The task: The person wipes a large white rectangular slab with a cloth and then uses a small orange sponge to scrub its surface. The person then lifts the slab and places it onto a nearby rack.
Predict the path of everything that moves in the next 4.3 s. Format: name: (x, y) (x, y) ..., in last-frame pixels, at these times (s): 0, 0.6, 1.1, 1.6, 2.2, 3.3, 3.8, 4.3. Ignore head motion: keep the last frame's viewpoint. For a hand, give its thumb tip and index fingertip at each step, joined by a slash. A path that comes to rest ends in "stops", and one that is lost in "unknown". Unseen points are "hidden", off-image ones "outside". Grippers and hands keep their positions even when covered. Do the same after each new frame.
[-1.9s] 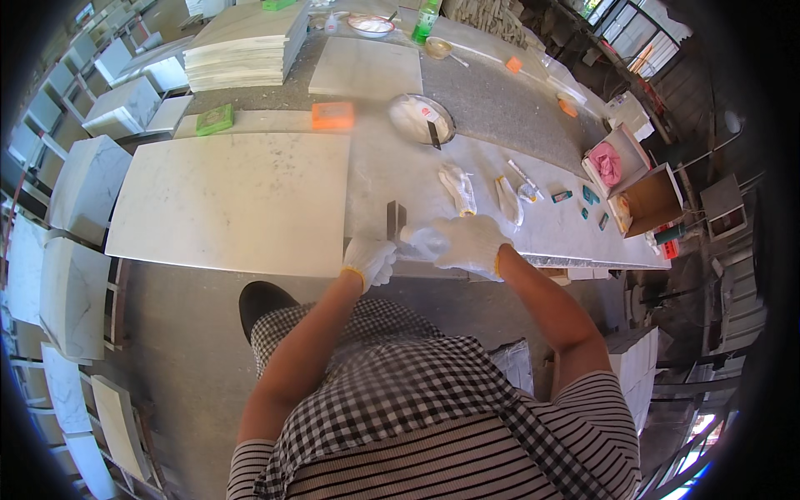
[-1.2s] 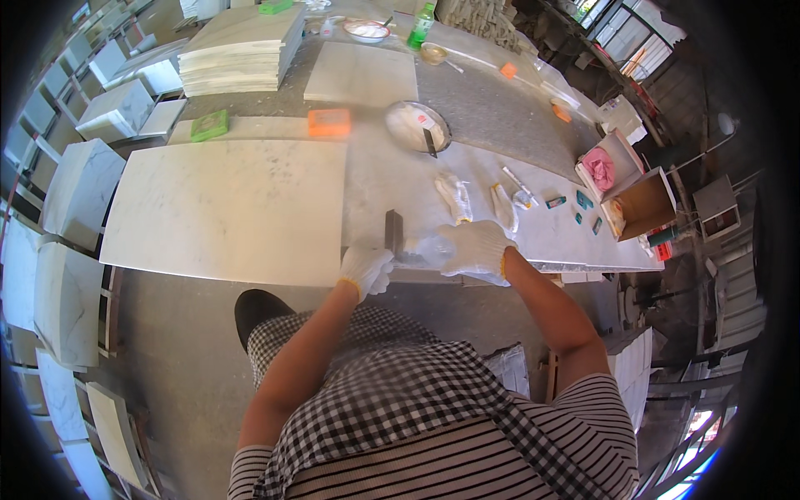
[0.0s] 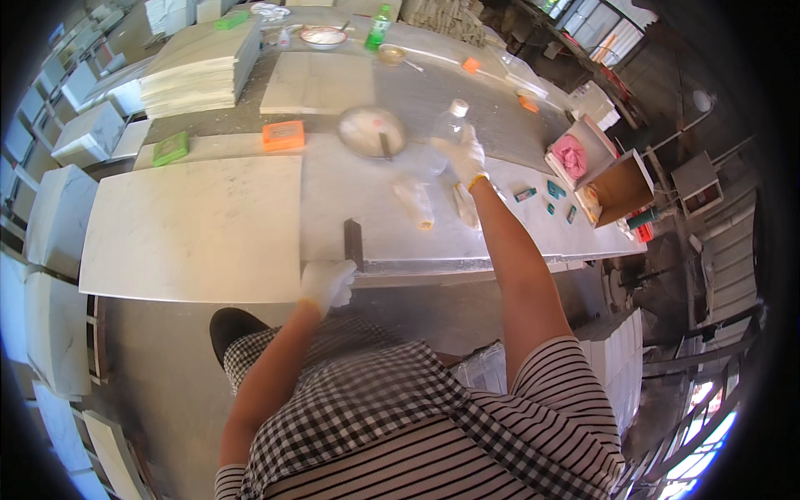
white glove rag with yellow cuff: (415, 203) (415, 203) (415, 203) (415, 203) (429, 193) (409, 225) (375, 230) (361, 242)
crumpled white rag: (465, 205) (465, 205) (491, 198) (474, 210) stops
left hand: (353, 263)/(349, 278) (351, 266)/(349, 277) (350, 265)/(346, 278) (350, 258)/(347, 278) (351, 263)/(349, 278) (352, 263)/(349, 280) (361, 291)/(360, 282) (354, 276)/(356, 261)
right hand: (433, 141)/(454, 126) (458, 183)/(465, 177) (487, 190)/(479, 189) (424, 194)/(423, 178) (438, 186)/(429, 179) (408, 236)/(394, 231) (376, 227)/(372, 214) (366, 256)/(356, 249)

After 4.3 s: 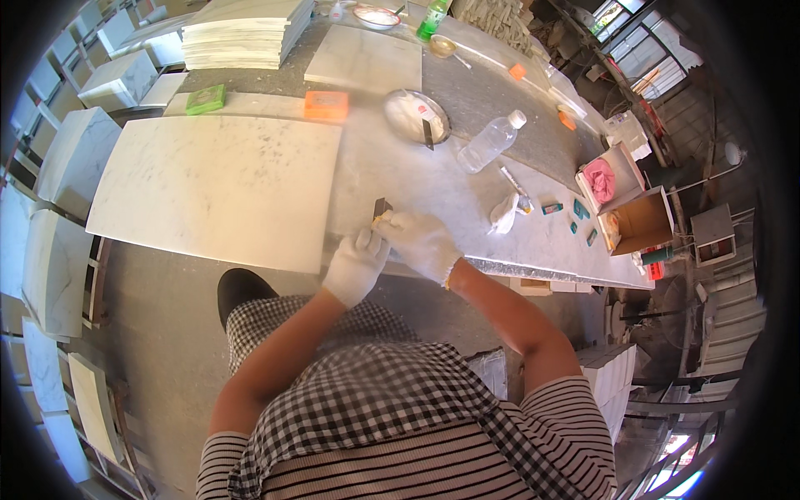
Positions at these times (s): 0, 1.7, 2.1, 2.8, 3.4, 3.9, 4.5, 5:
dark metal scraper blade: (379, 211) (378, 217) (378, 215) (377, 210) (378, 206) (369, 213) (357, 221) (354, 221)
dark metal scraper blade: (388, 211) (382, 217) (383, 213) (387, 213) (390, 213) (397, 229) stops
white glove rag with yellow cuff: (390, 224) (396, 205) (396, 201) (418, 195) (427, 202) (423, 204) (397, 225) (410, 222)
left hand: (374, 257)/(380, 243) (378, 260)/(380, 246) (376, 255)/(382, 228) (379, 246)/(384, 231) (375, 234)/(378, 220) (363, 194)/(361, 185) (372, 236)/(372, 241) (373, 235)/(372, 242)
right hand: (392, 239)/(382, 230) (390, 211)/(395, 207) (397, 213)/(392, 205) (412, 193)/(414, 195) (422, 199)/(421, 199) (416, 204)/(412, 199) (392, 227)/(392, 228) (401, 220)/(403, 222)

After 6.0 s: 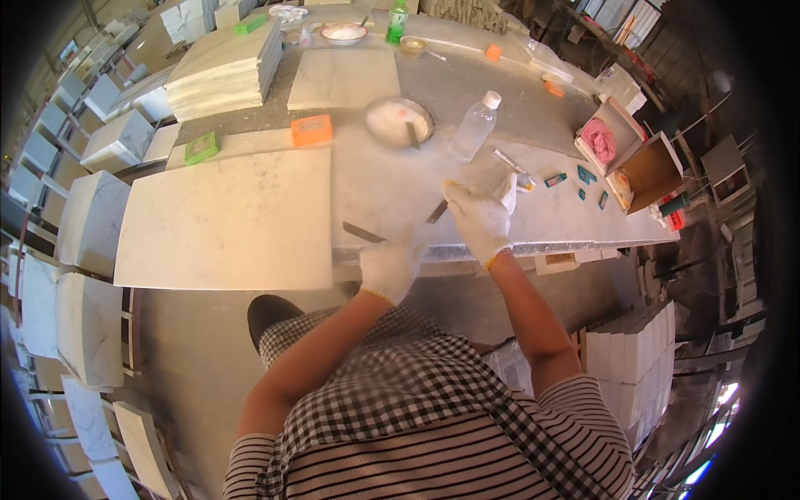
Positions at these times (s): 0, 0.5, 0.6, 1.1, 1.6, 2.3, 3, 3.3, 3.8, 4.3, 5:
dark metal scraper blade: (364, 234) (358, 226) (362, 224) (389, 243) (384, 243) (385, 244) (412, 218) (420, 203) (416, 205) (412, 205) (420, 203)
dark metal scraper blade: (438, 211) (447, 200) (449, 198) (442, 208) stops
white glove rag with yellow cuff: (458, 196) (429, 206) (426, 211) (403, 229) (401, 232) (400, 236) (434, 165) (442, 170) stops
left hand: (423, 250)/(406, 234) (389, 248)/(383, 251) (385, 247)/(382, 251) (387, 240)/(385, 245) (377, 250)/(378, 246) (377, 250)/(377, 248) (385, 238)/(385, 238) (385, 226)/(385, 223) (380, 235)/(377, 225) (376, 233)/(373, 222) (330, 262)/(333, 257)
right hand: (451, 197)/(450, 190) (426, 207)/(423, 198) (423, 211)/(422, 206) (407, 234)/(403, 230) (399, 242)/(394, 237) (408, 241)/(398, 234) (431, 165)/(433, 154) (404, 212)/(393, 220) (405, 194)/(399, 205) (401, 218)/(391, 224) (411, 225)/(407, 231)

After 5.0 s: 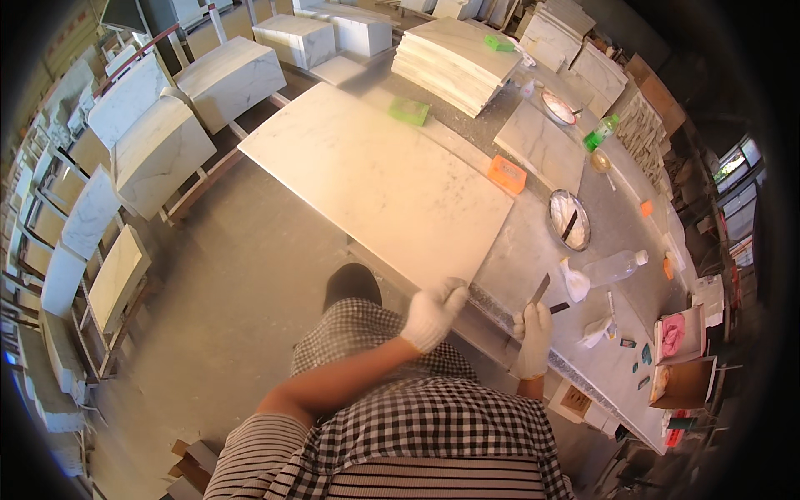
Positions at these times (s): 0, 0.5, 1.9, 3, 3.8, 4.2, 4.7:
dark metal scraper blade: (539, 291) (522, 292) stops
small gray scrubbing pad: hidden hidden (617, 307) (316, 199) (309, 187) (299, 194) (303, 202)
left hand: (464, 289)/(464, 286) (374, 265)/(380, 281) (364, 227)/(370, 239) (391, 233)/(396, 247) (392, 232)/(396, 246) (396, 234)/(398, 249) (394, 235)/(398, 236)
right hand: (531, 305)/(523, 307) (520, 310)/(520, 302) (629, 310)/(623, 305) (326, 206)/(323, 205) (322, 194)/(318, 192) (314, 198)/(311, 199) (319, 205)/(315, 207)

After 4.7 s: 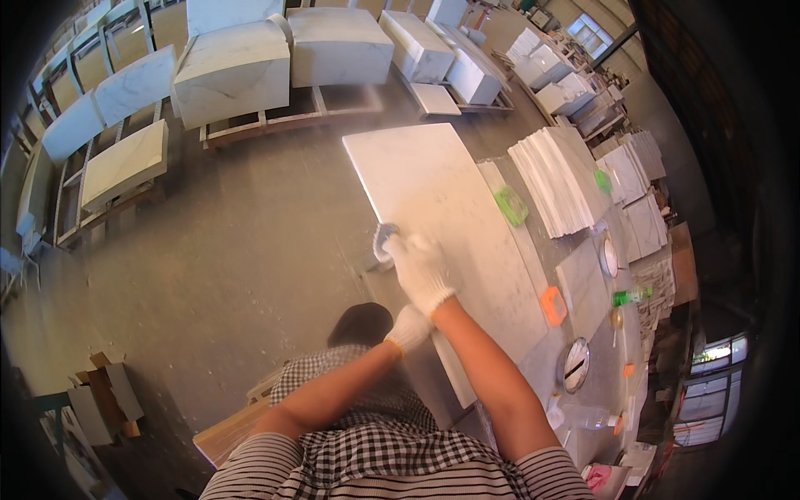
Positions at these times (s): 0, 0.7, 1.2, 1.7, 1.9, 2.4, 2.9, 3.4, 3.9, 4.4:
large white marble slab: (452, 250) (453, 250) (448, 248) (448, 257) (452, 264) (457, 269) (446, 264) (466, 283) (461, 276) (459, 275)
small gray scrubbing pad: (385, 241) (402, 253) (473, 248) (546, 432) (548, 451) (546, 447) (544, 444) (544, 444) (554, 419) (527, 356)
left hand: (436, 308)/(437, 307) (443, 312)/(439, 315) (447, 308)/(434, 314) (436, 304)/(425, 309) (436, 312)/(424, 316) (433, 331)/(430, 334) (396, 254)/(397, 263) (414, 287)/(414, 299) (417, 293)/(411, 307) (416, 294)/(408, 308)
right hand: (396, 252)/(391, 250) (409, 266)/(405, 265) (475, 266)/(477, 254) (549, 431)/(559, 422) (548, 451)/(556, 445) (527, 436)/(535, 431) (495, 428)/(503, 423) (523, 442)/(532, 435) (545, 428)/(543, 423) (511, 359)/(511, 360)

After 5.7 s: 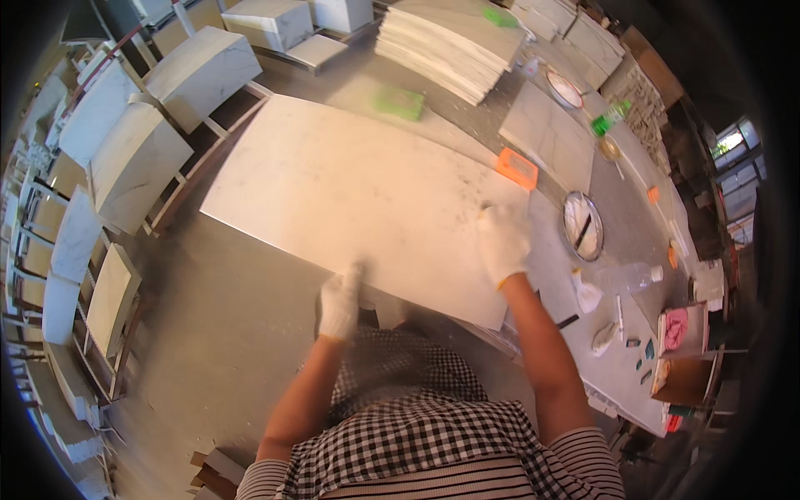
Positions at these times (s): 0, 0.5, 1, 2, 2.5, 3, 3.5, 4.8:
large white marble slab: (369, 203) (357, 200) (353, 197) (388, 206) stops
small gray scrubbing pad: (486, 210) (326, 193) (290, 188) (558, 285) (574, 317) (535, 304) hidden (550, 264)
left hand: (353, 262)/(365, 276) (365, 265)/(374, 288) (370, 267)/(379, 289) (348, 252)/(358, 272) (345, 248)/(353, 271) (344, 248)/(354, 271) (345, 248)/(354, 271) (342, 254)/(350, 276)
right hand: (482, 225)/(484, 218) (338, 196)/(337, 192) (297, 194)/(296, 194) (563, 288)/(562, 283) (572, 317)/(574, 319) (563, 306)/(569, 304) (549, 308)/(555, 296) (575, 226)/(577, 228)

